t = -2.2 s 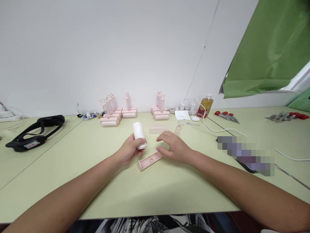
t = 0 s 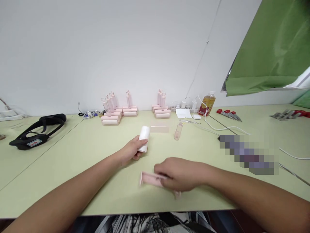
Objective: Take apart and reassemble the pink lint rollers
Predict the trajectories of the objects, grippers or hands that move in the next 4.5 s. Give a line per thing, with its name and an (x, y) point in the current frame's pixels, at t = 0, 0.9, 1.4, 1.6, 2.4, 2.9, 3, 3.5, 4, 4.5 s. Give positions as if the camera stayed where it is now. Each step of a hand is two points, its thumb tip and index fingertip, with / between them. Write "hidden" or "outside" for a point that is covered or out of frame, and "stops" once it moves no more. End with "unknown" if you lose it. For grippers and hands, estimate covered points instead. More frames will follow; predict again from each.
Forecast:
white adhesive roll: (144, 138) (146, 139) (144, 138) (144, 138) (148, 141) (149, 142) (150, 143) (151, 142) (151, 145) (150, 147)
pink roller holder frame: (159, 181) (165, 152) (162, 168) (160, 167) (156, 152) (155, 153) (155, 153) (157, 148) stops
left hand: (148, 140)/(144, 143) (151, 139)/(147, 142) (149, 138)/(144, 142) (148, 138)/(144, 142) (153, 142)/(149, 145) (153, 146)/(152, 146) (153, 146)/(152, 146) (151, 150)/(152, 142) (149, 152)/(151, 144) (156, 156)/(154, 146)
right hand: (164, 182)/(165, 184) (163, 149)/(157, 138) (159, 154)/(155, 149) (158, 152)/(156, 150) (159, 137)/(161, 142) (159, 136)/(161, 141) (159, 136)/(161, 141) (161, 137)/(157, 141) (157, 145)/(160, 149) (154, 156)/(162, 152)

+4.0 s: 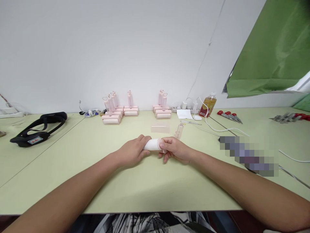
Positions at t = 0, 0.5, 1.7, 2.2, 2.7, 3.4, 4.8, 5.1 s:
left hand: (150, 152)/(152, 144) (157, 155)/(155, 146) (156, 155)/(154, 147) (157, 156)/(154, 146) (157, 158)/(154, 146) (157, 155)/(151, 147) (154, 152)/(149, 145) (151, 150)/(148, 142)
right hand: (158, 144)/(160, 149) (155, 155)/(163, 152) (154, 155)/(162, 154) (154, 153)/(161, 155) (153, 153)/(159, 154) (154, 149)/(154, 150) (155, 150)/(152, 140) (155, 149)/(153, 139)

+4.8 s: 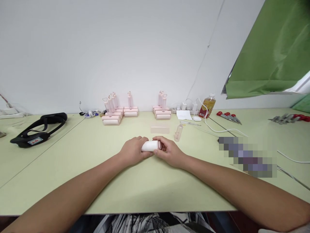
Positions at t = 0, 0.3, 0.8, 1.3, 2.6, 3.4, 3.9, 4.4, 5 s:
white adhesive roll: (150, 146) (150, 145) (146, 139) (144, 138) (146, 135) (146, 138) (148, 141) (124, 121) (147, 139)
pink roller holder frame: (159, 146) (159, 145) (152, 143) (150, 140) (149, 142) (150, 144) (153, 147) (129, 124) (152, 144)
clear handle tube: (178, 133) (178, 133) (178, 133) (178, 133) (157, 149) (157, 148) (157, 150) (160, 145) (156, 147)
left hand: (154, 153)/(149, 146) (151, 151)/(148, 142) (149, 146)/(144, 139) (147, 144)/(142, 140) (149, 137)/(147, 143) (151, 145)/(147, 144) (153, 151)/(151, 146) (132, 126)/(128, 127) (150, 146)/(148, 144)
right hand: (155, 151)/(152, 141) (155, 150)/(153, 140) (176, 125)/(180, 115) (173, 135)/(173, 133) (156, 149)/(162, 158) (155, 148)/(161, 157) (156, 151)/(156, 158) (159, 143)/(165, 151) (156, 150)/(156, 156)

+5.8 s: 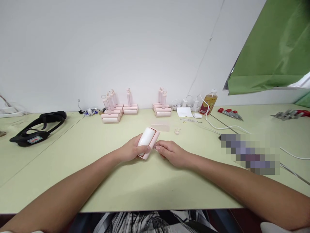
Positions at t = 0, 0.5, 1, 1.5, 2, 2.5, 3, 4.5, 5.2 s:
white adhesive roll: (146, 138) (134, 141) (122, 144) (122, 144) (122, 144) (122, 144) (122, 144) (146, 133) (148, 134)
pink roller holder frame: (152, 144) (147, 138) (133, 139) (133, 139) (133, 139) (133, 139) (133, 139) (139, 131) (141, 132)
clear handle tube: (156, 147) (153, 145) (150, 155) (149, 151) hidden hidden hidden (127, 128) (128, 129)
pink loop end cap: (177, 131) (177, 131) (167, 140) (155, 150) (154, 152) (153, 153) (152, 153) (109, 123) (107, 125)
translucent pink roller cover: (160, 127) (160, 127) (160, 127) (160, 127) (160, 127) (160, 127) (160, 127) (160, 131) (158, 135)
left hand: (152, 148)/(150, 144) (149, 145)/(150, 134) (143, 155)/(145, 157) (146, 154)/(145, 157) (146, 153)/(145, 156) (151, 155)/(145, 157) (150, 154)/(145, 156) (121, 119)/(127, 124) (123, 122)/(128, 126)
right hand: (155, 147)/(159, 155) (157, 143)/(154, 143) (174, 129)/(173, 126) (155, 152)/(158, 154) (152, 156)/(158, 157) (153, 157)/(157, 159) (151, 156)/(156, 161) (162, 140)/(158, 125) (158, 145)/(155, 130)

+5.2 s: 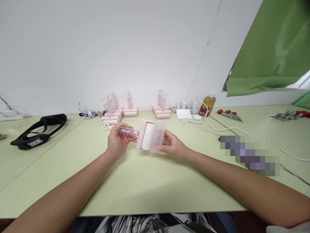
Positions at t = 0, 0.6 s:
pink roller holder frame: (141, 135) (150, 139)
clear handle tube: (128, 131) (136, 135)
pink loop end cap: (107, 127) (118, 129)
left hand: (123, 124)/(128, 128) (137, 128)/(139, 134)
right hand: (158, 148)/(155, 132) (155, 152)/(152, 137)

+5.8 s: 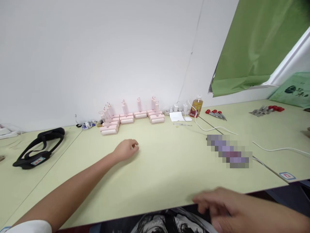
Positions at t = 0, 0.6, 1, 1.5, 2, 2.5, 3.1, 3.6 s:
pink lint roller: (127, 118) (127, 118) (131, 118) (147, 143) (133, 137) (145, 140) (151, 156) (153, 155)
translucent pink roller cover: (127, 122) (127, 122) (131, 121) (154, 143) (160, 132) stops
left hand: (138, 148)/(138, 147) (128, 105)/(118, 103) (130, 110)/(127, 110) (143, 139)/(143, 140) (132, 134)/(131, 138) (144, 141)/(144, 141) (145, 145)/(143, 144) (145, 151)/(142, 148)
right hand: (213, 222)/(196, 202) (150, 163)/(147, 163) (149, 157)/(147, 155) (150, 150)/(149, 141) (162, 137)/(164, 128) (155, 145)/(153, 135) (151, 155)/(150, 154) (152, 151)/(151, 148)

